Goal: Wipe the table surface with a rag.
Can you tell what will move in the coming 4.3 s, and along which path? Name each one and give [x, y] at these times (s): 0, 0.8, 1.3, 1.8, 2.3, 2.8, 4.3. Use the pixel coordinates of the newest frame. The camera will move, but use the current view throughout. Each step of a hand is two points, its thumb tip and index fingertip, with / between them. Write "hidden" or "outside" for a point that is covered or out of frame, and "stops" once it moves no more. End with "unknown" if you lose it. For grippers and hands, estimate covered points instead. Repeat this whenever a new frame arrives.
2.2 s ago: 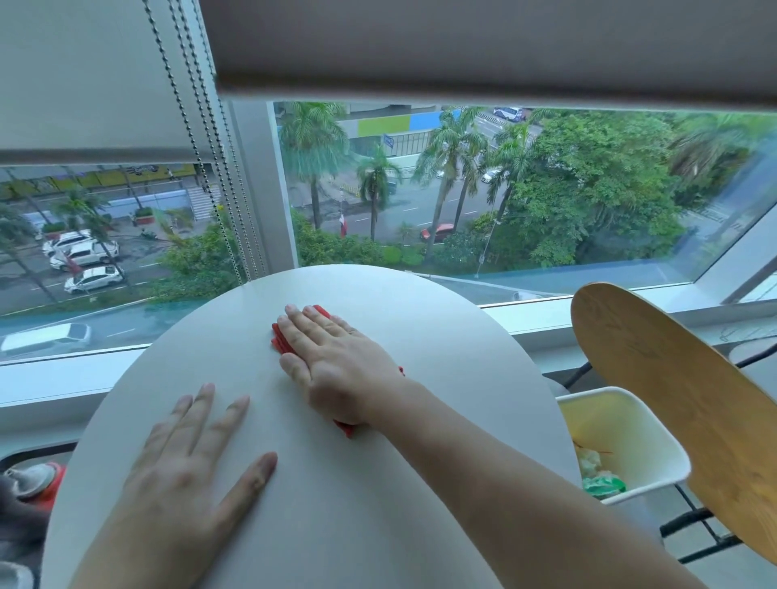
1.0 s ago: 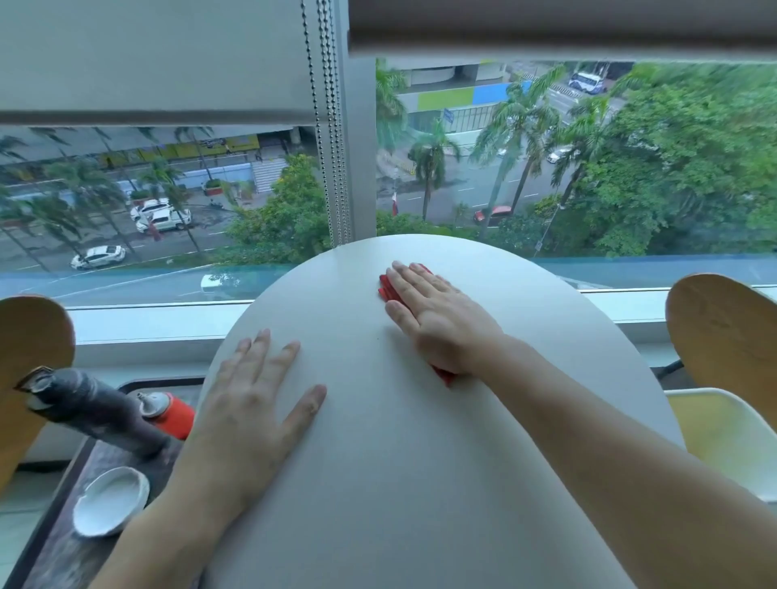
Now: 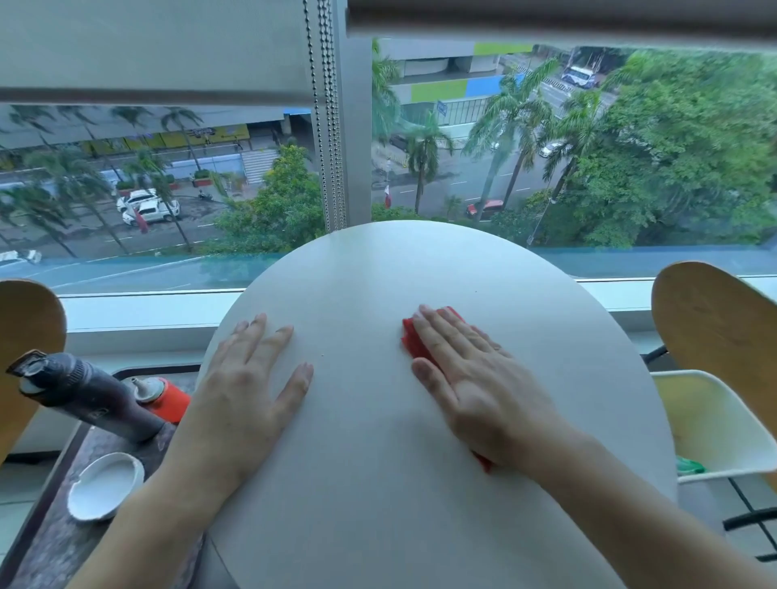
red rag: [459, 384] [411, 308] [334, 393] [382, 376] [307, 425] [291, 518] [237, 429]
left hand: [306, 369]/[291, 324] [275, 361]/[266, 317] [269, 367]/[260, 325] [267, 362]/[257, 322] [256, 364]/[256, 328] [239, 375]/[251, 348] [259, 416]/[253, 337]
right hand: [420, 360]/[416, 306] [372, 285]/[381, 249] [286, 378]/[288, 323] [343, 348]/[355, 302] [274, 392]/[284, 337] [273, 483]/[273, 407] [419, 452]/[409, 384]

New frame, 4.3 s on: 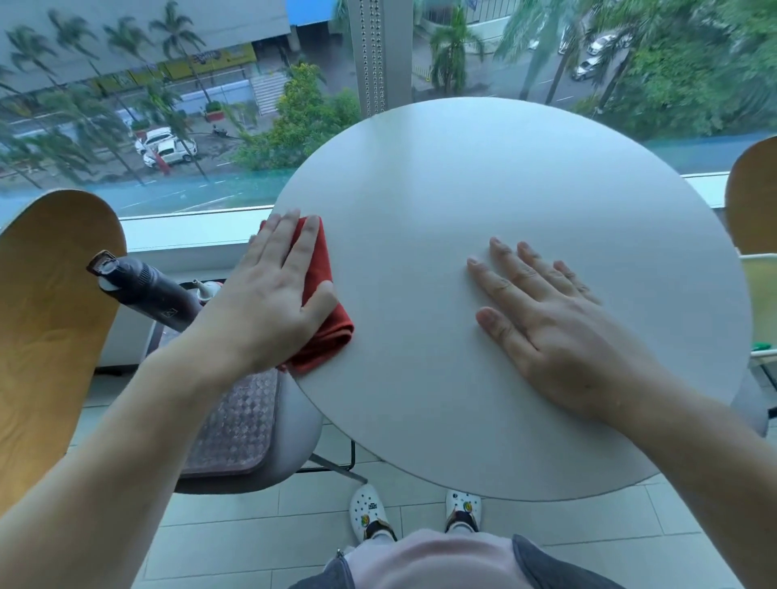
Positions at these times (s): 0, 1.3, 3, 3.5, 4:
red rag: [306, 298] [285, 302] [509, 432] [485, 453] [223, 430]
left hand: [326, 282]/[309, 214] [302, 279]/[297, 211] [498, 346]/[463, 306] unknown
right hand: [486, 306]/[473, 248] [500, 302]/[469, 245] [521, 383]/[529, 383] [503, 430]/[482, 399] [245, 415]/[288, 403]

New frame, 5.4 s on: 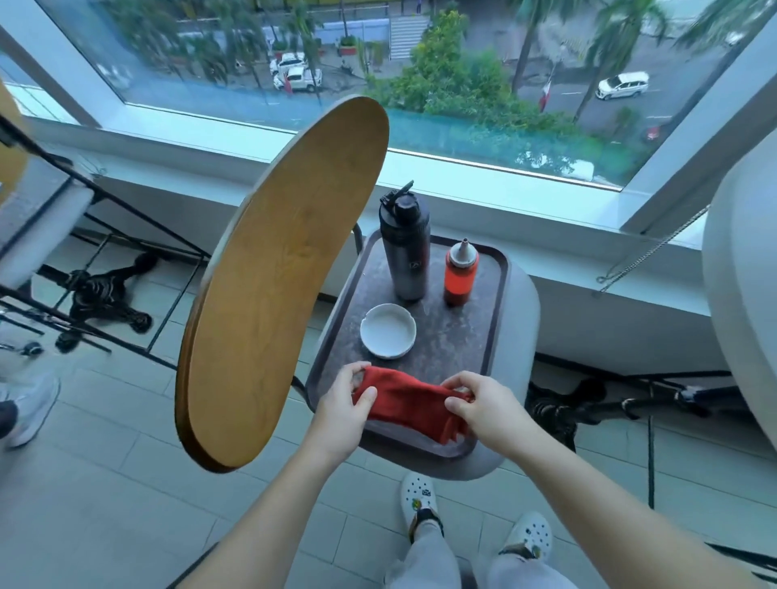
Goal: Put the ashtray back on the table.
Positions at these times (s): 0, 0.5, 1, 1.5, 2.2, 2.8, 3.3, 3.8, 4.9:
white round ashtray: [387, 330] [387, 330] [387, 330] [387, 330] [389, 332] [401, 322] [464, 274] [708, 225] outside
left hand: [372, 388]/[371, 365] [375, 394]/[373, 377] [375, 392]/[370, 384] [357, 337]/[360, 339] [362, 333]/[366, 322] [372, 329]/[374, 313] [417, 281]/[420, 261] [597, 228]/[602, 200] outside
right hand: [449, 402]/[442, 394] [445, 405]/[443, 400] [447, 408]/[445, 398] [425, 347]/[429, 336] [417, 336]/[409, 329] [436, 322]/[426, 316] [521, 270]/[504, 290] outside/[738, 256] outside

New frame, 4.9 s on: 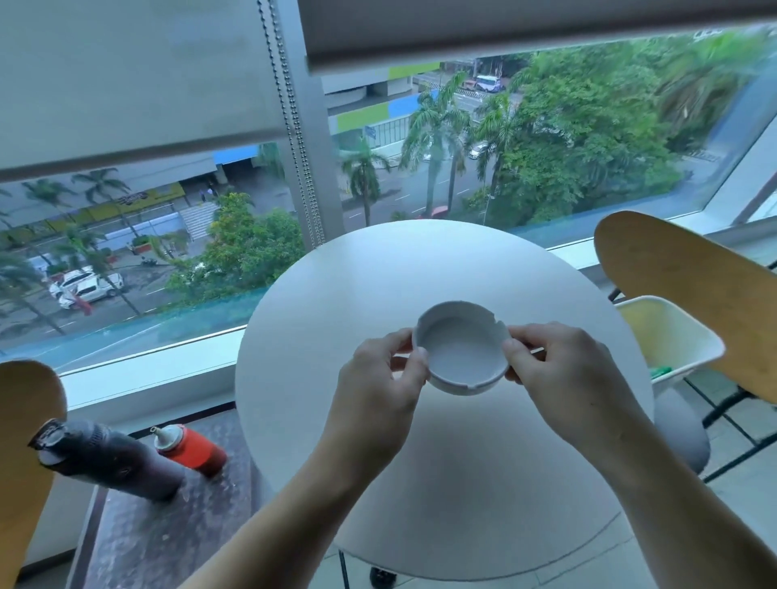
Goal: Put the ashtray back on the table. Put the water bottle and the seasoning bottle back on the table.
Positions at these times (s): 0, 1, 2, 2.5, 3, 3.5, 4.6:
white round ashtray: [461, 347] [505, 350] stops
left hand: [422, 346]/[435, 336] [479, 344]/[486, 360] [195, 425]/[211, 409] [71, 538]/[91, 527] [74, 548]/[84, 528] [117, 482]/[84, 473] [126, 472]/[96, 453]
right hand: [512, 337]/[502, 354] [560, 339]/[551, 355] [252, 415]/[262, 404] [103, 532]/[123, 531] [142, 506]/[150, 483] [170, 477]/[197, 429] [162, 471]/[169, 440]

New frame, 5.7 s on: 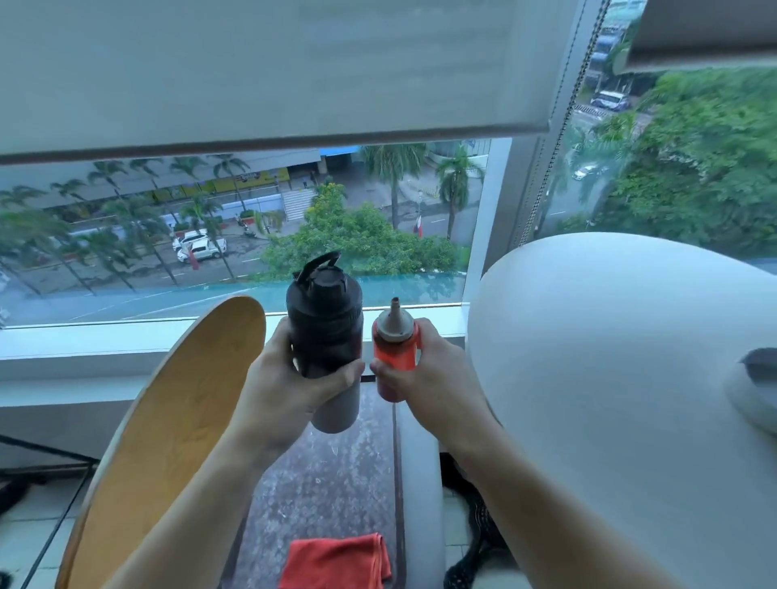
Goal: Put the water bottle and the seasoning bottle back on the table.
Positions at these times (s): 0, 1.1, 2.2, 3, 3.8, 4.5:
black water bottle: [328, 350] [620, 161] outside outside [775, 239] [775, 239]
red seasoning squeeze bottle: [395, 352] [752, 211] outside outside outside outside
left hand: [361, 371]/[334, 323] [671, 203]/[629, 140] outside outside/[764, 204] [772, 326]/[680, 230] [731, 348]/[693, 345]
right hand: [377, 363]/[397, 341] [718, 195]/[740, 189] outside outside outside outside

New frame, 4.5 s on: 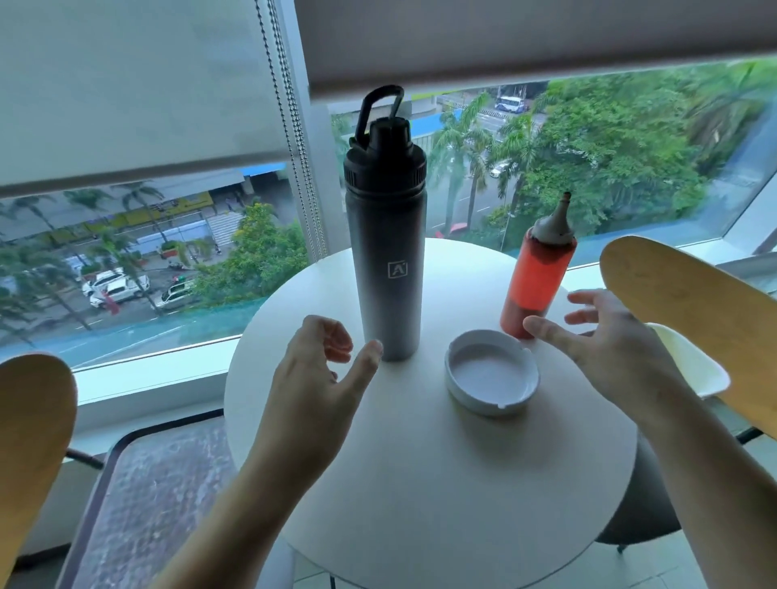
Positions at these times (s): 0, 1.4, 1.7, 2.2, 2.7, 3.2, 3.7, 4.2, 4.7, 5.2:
black water bottle: [388, 245] [388, 243] [347, 215] [304, 188] [301, 184] [305, 188] stops
red seasoning squeeze bottle: [538, 274] [508, 263] [474, 228] [404, 201] [376, 206] [369, 218] stops
left hand: [372, 344]/[351, 345] [423, 288]/[378, 263] [390, 262]/[339, 240] [344, 228]/[299, 209] [336, 223]/[298, 199] [339, 224]/[301, 202] [339, 224]/[302, 210] [343, 225]/[300, 214] [384, 237]/[345, 284] [456, 335]/[446, 339]
right hand: [528, 319]/[566, 296] [494, 293]/[500, 268] [461, 261]/[466, 236] [394, 228]/[400, 210] [366, 226]/[374, 211] [358, 236]/[367, 220] [356, 238]/[367, 224] [378, 232]/[396, 212] [450, 253]/[453, 261] [504, 324]/[507, 322]

